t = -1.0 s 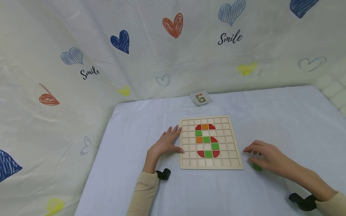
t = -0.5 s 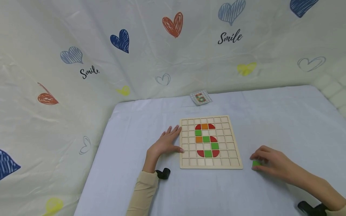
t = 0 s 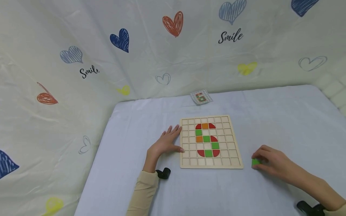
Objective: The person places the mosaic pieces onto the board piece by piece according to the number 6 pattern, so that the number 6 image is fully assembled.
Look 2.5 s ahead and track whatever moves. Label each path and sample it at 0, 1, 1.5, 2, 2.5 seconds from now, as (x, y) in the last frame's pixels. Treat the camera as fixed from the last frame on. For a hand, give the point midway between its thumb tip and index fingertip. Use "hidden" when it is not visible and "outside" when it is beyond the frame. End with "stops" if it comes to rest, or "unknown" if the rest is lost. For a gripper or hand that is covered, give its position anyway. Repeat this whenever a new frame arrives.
green square mosaic tile: (256, 163) (249, 155) (234, 154) (218, 146) (205, 145)
right hand: (258, 165) (250, 157) (238, 154) (225, 148) (211, 147)

